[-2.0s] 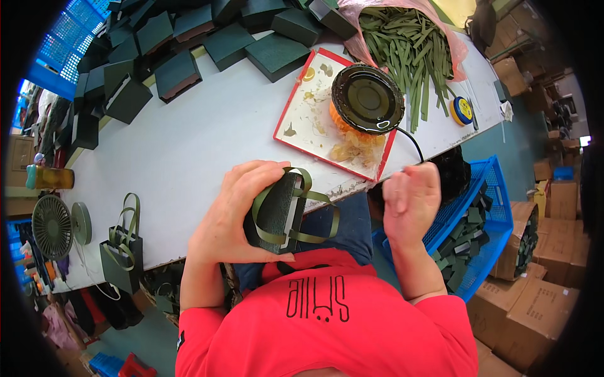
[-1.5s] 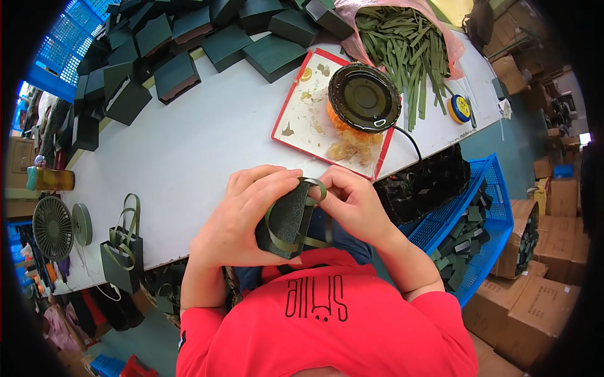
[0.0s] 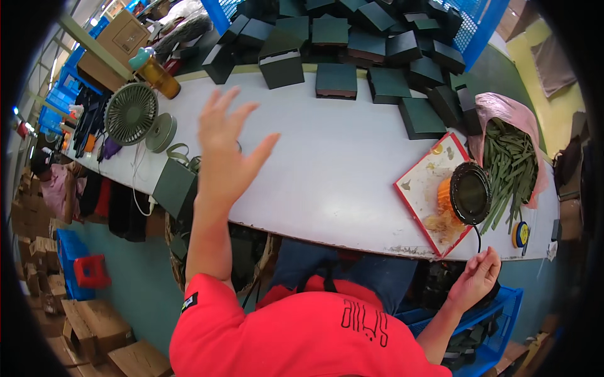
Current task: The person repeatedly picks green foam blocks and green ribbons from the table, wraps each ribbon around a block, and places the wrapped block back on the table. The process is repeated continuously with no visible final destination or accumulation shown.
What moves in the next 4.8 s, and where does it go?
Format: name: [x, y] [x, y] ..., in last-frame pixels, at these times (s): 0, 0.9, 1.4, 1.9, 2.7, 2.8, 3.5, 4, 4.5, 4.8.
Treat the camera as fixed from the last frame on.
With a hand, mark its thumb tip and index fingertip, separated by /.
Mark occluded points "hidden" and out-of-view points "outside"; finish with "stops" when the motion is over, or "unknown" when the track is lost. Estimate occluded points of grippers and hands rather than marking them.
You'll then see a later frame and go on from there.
dark green box: [281, 69] [311, 135] [341, 185] [342, 188] [357, 200] [356, 200] [356, 201] [357, 201] [389, 223] [395, 230]
green ribbon strip: hidden hidden hidden [484, 224] [471, 245] [469, 243] [458, 240] [457, 241] [402, 255] [382, 257]
left hand: [268, 137]/[248, 97] [309, 138]/[319, 92] [324, 211]/[342, 152] [327, 211]/[343, 153] [338, 223]/[358, 164] [337, 223]/[358, 164] unknown
right hand: [494, 256]/[488, 251] [495, 253]/[497, 252] [502, 205]/[500, 185] [494, 187]/[496, 194] [471, 251]/[472, 241] [469, 244]/[471, 237] [469, 226]/[464, 231] [468, 226]/[466, 234] [407, 257]/[408, 260] [382, 257]/[384, 262]

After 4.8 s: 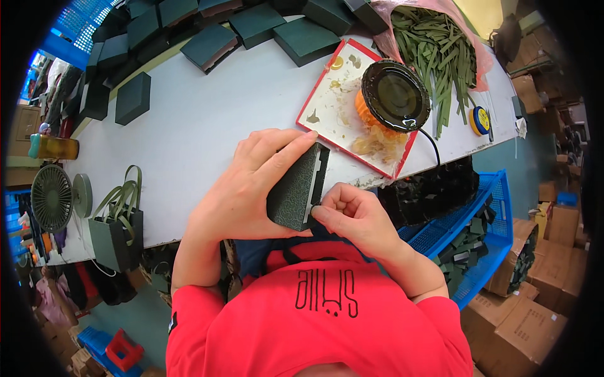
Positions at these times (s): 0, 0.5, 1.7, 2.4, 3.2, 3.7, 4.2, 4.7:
dark green box: [298, 187] [307, 196] [308, 187] [307, 193] [282, 188] [296, 190] [298, 192] [311, 206]
green ribbon strip: [316, 213] [318, 227] [333, 206] [344, 200] [351, 182] [353, 182] [349, 206] [340, 235]
left hand: [302, 222]/[314, 137] [305, 222]/[324, 155] [308, 214]/[324, 141] [312, 226]/[314, 145] [289, 224]/[287, 147] [300, 227]/[303, 148] [304, 229]/[308, 147] [314, 243]/[331, 155]
right hand: [315, 213]/[323, 216] [311, 215]/[321, 227] [320, 205]/[328, 203] [366, 184]/[344, 175] [415, 147]/[403, 148] [406, 133]/[398, 142] [390, 168]/[384, 175] [335, 187]/[340, 197]

